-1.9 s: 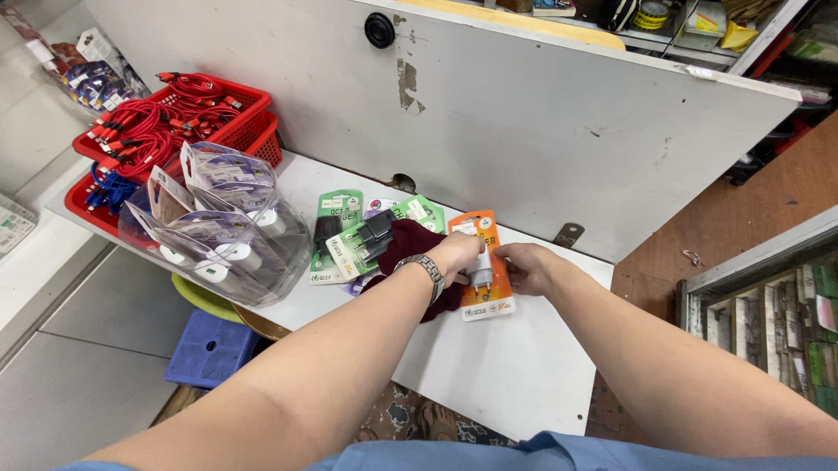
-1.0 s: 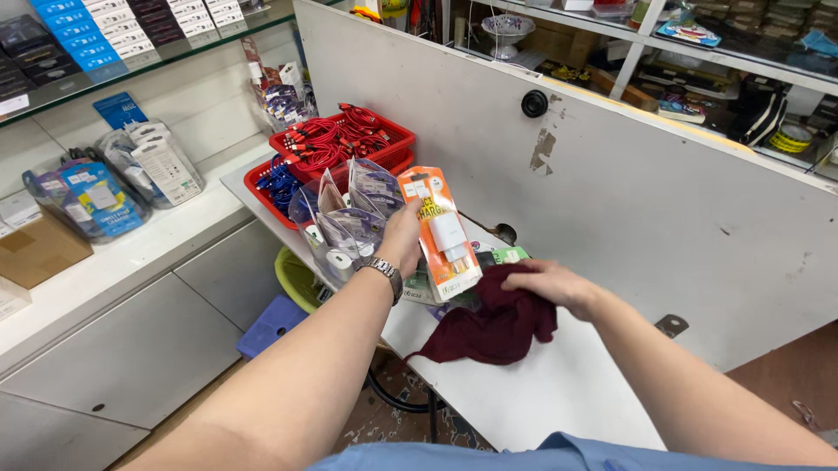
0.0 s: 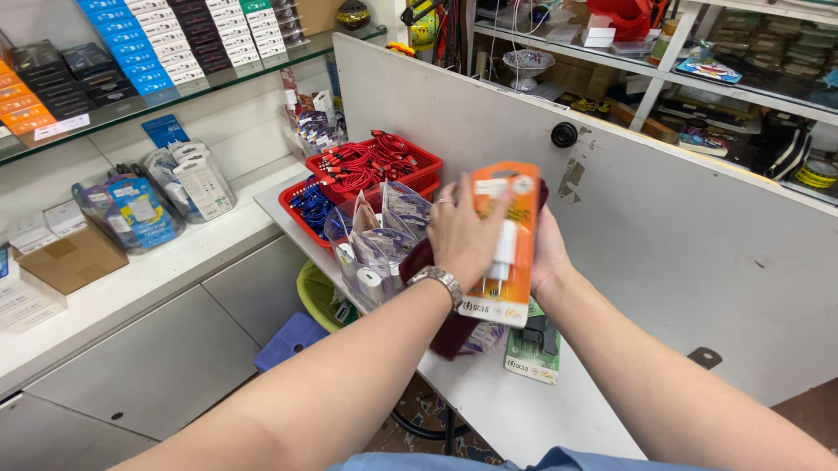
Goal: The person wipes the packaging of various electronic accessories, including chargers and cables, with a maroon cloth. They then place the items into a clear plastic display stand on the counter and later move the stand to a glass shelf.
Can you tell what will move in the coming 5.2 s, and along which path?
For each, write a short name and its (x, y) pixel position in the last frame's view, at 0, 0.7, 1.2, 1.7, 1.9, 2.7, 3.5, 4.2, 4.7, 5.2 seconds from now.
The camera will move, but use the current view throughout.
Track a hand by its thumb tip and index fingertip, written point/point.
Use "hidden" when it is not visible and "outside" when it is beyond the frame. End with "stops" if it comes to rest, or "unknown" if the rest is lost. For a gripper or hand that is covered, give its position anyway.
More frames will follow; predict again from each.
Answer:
orange charger package: (501, 243) (488, 234) (509, 198) (485, 199) (503, 188) (449, 154) (412, 154) (388, 199) hidden hidden
maroon cloth: (448, 294) (490, 270) (514, 257) (514, 292) (509, 335) (524, 341) stops
green charger-and-cable package: (489, 299) (489, 299) (489, 299) (489, 299) (489, 299) (489, 299) (489, 299) (489, 299) (489, 299) (483, 279)
left hand: (509, 197)/(462, 175) (456, 207)/(446, 196) (509, 172)/(513, 199) (472, 173)/(486, 186) (512, 164)/(505, 179) (415, 243)/(412, 222) (381, 214)/(382, 200) (366, 204)/(356, 162) (368, 196)/(371, 170) (472, 239)/(475, 237)
right hand: (534, 189)/(494, 192) (521, 201)/(495, 197) (539, 198)/(519, 197) (530, 263)/(543, 239) (532, 292)/(544, 293) (458, 142)/(456, 141) (420, 144)/(425, 137) (390, 176)/(398, 176) (397, 184)/(399, 180) (501, 301)/(515, 270)

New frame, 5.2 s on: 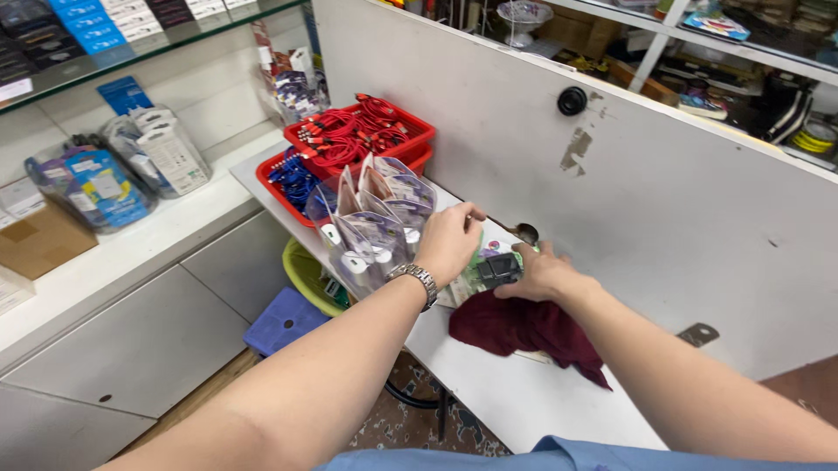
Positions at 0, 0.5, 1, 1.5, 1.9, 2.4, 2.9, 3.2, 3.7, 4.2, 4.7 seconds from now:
maroon cloth: (530, 330) (576, 311) (581, 287) (575, 356) stops
green charger-and-cable package: (491, 271) (500, 273) (556, 286) (530, 236) (476, 123) (411, 134) (395, 161) (401, 144) (428, 150) (429, 121) (401, 150)
left hand: (475, 225)/(477, 222) (491, 304)/(476, 246) (558, 313)/(532, 251) (545, 264)/(492, 207) (350, 165)/(347, 154) (413, 207)/(407, 183) (410, 208)/(406, 192) (394, 182)/(389, 168) (420, 116)/(411, 113) (391, 181)/(397, 179) (388, 192)/(396, 195)
right hand: (505, 288)/(518, 254) (604, 281)/(605, 277) (568, 248)/(576, 246) (550, 212)/(536, 216) (511, 120)/(515, 97) (451, 120)/(450, 102) (429, 147)/(424, 133) (438, 134)/(434, 131) (487, 104)/(462, 129) (483, 89)/(481, 74) (411, 133)/(407, 111)

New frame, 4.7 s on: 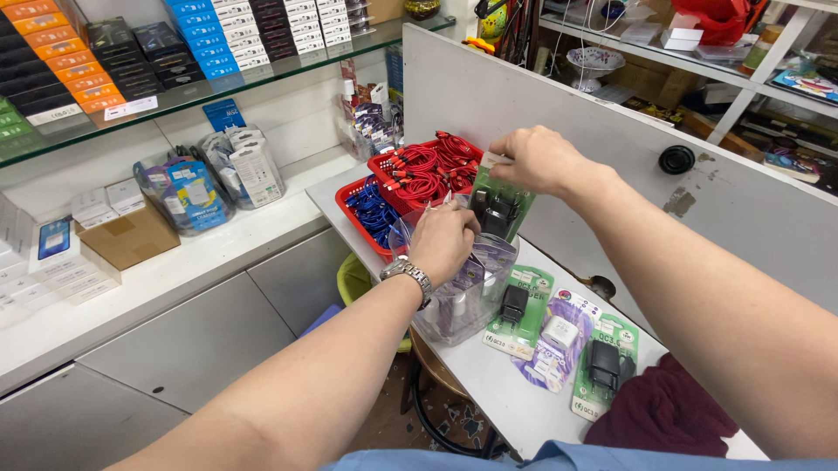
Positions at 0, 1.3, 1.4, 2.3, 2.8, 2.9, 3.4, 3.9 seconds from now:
green charger-and-cable package: (500, 199) (507, 219) stops
purple charger package: (559, 340) (559, 340) (559, 340) (616, 273) (516, 218) (494, 195) (431, 197) (413, 204)
left hand: (465, 232)/(472, 234) (561, 279)/(562, 273) (568, 306)/(559, 295) (611, 283)/(583, 241) (469, 195)/(467, 183) (419, 201)/(423, 200) (382, 246)/(388, 247) (411, 260)/(413, 242)
right hand: (494, 177)/(491, 155) (585, 267)/(579, 270) (597, 307)/(598, 307) (607, 253)/(596, 244) (525, 170)/(521, 160) (507, 160)/(502, 151) (446, 167)/(444, 171) (423, 175)/(424, 174)

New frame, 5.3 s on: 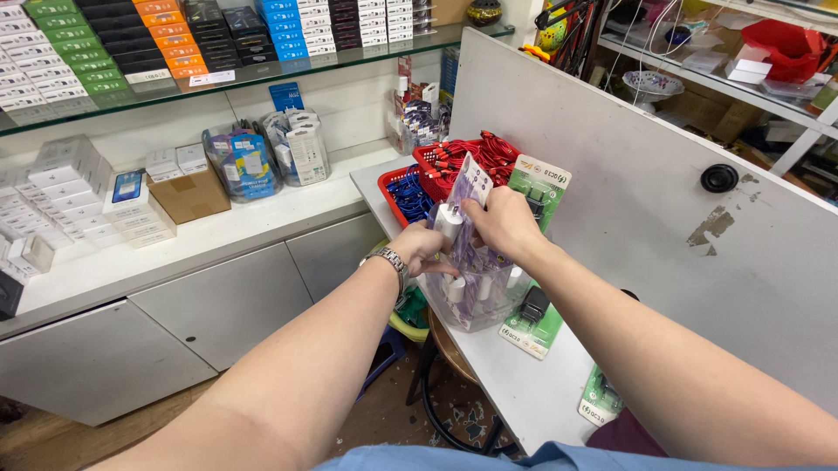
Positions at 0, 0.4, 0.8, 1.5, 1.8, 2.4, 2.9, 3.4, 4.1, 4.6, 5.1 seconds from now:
purple charger package: (458, 209) (494, 210) (467, 200) (471, 165) (449, 211) (450, 208) (442, 215) (446, 217) (464, 207) (469, 218) (440, 233)
left hand: (452, 245)/(447, 230) (448, 183)/(452, 180) (431, 173)/(436, 172) (407, 203)/(406, 208) (434, 243)/(423, 230) (437, 243)/(433, 229) (442, 239)/(442, 228) (440, 239)/(444, 220) (444, 240)/(427, 219) (440, 243)/(434, 228) (433, 251)/(442, 226)
right hand: (466, 204)/(478, 226) (493, 168)/(486, 163) (506, 202)/(479, 199) (496, 166)/(508, 174) (463, 197)/(482, 201) (456, 197)/(467, 207) (446, 205)/(464, 207) (446, 233)/(452, 202) (464, 218)/(468, 225) (471, 222)/(474, 222) (440, 250)/(450, 249)

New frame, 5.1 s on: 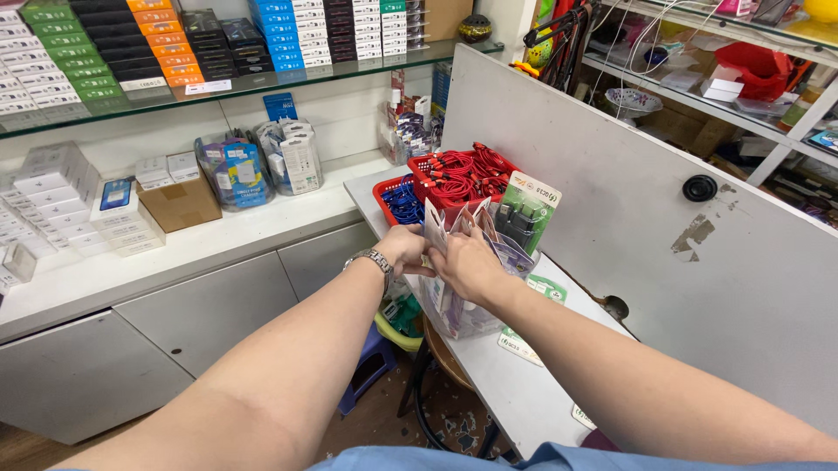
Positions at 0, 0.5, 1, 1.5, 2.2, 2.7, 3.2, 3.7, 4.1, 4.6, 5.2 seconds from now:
purple charger package: (436, 238) (436, 248) (437, 258) stops
green charger-and-cable package: (583, 413) (583, 413) (583, 413) (604, 373) (637, 244) (609, 191) (537, 186) (495, 219) (505, 196) stops
green charger package: (530, 321) (530, 321) (530, 321) (530, 321) (530, 321) (530, 321) (530, 321) (530, 321) (530, 321) (530, 309) (550, 298)
left hand: (428, 256)/(437, 231) (447, 297)/(444, 307) (552, 335)/(548, 336) (586, 354)/(578, 361) (621, 262)/(606, 236) (529, 209)/(522, 220) (457, 232)/(451, 224) (453, 230)/(448, 219) (497, 207)/(497, 191) (535, 332)/(519, 320) (539, 307)/(513, 284)
right hand: (435, 255)/(445, 253) (427, 248)/(441, 246) (602, 315)/(594, 318) (617, 370)/(612, 367) (623, 291)/(611, 288) (631, 178)/(643, 173) (528, 157)/(558, 131) (466, 194)/(485, 160) (546, 133)/(526, 166) (573, 287)/(559, 308) (550, 305)/(548, 299)

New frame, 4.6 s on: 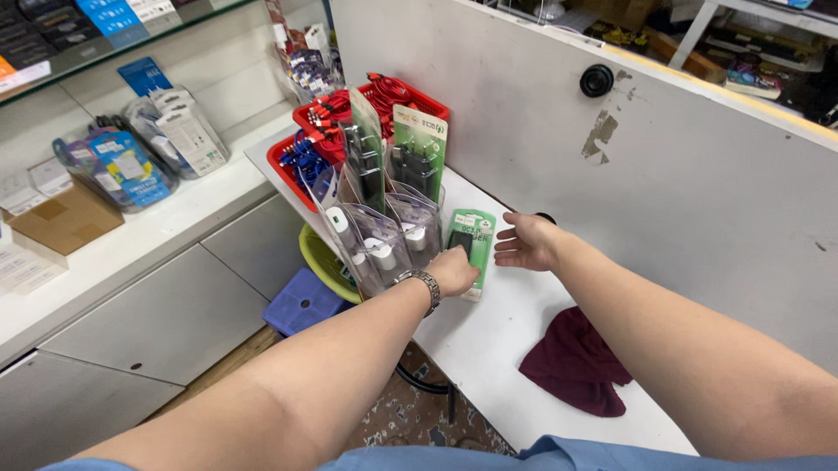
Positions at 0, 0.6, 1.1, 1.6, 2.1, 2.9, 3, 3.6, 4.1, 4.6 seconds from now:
green charger-and-cable package: (367, 154) (367, 154) (367, 154) (368, 131) (339, 136) (351, 152) (352, 150) (348, 131) (338, 128) (328, 146)
green charger package: (467, 249) (485, 233) (530, 191) (445, 105) (419, 100) (415, 65) (437, 59) (382, 131) (437, 75) (364, 127)
left hand: (476, 271)/(461, 261) (477, 244)/(448, 226) (527, 187)/(494, 163) (410, 134)/(346, 66) (372, 145)/(310, 70) (372, 149)/(334, 91) (374, 148)/(333, 91) (378, 134)/(334, 95) (368, 140)/(325, 89) (356, 143)/(329, 105)
right hand: (507, 215)/(500, 238) (484, 241)/(484, 234) (549, 184)/(544, 184) (450, 109)/(464, 85) (415, 109)/(443, 93) (433, 82)/(448, 48) (475, 62)/(463, 28) (409, 87)/(388, 121) (436, 76)/(443, 66) (370, 138)/(382, 135)

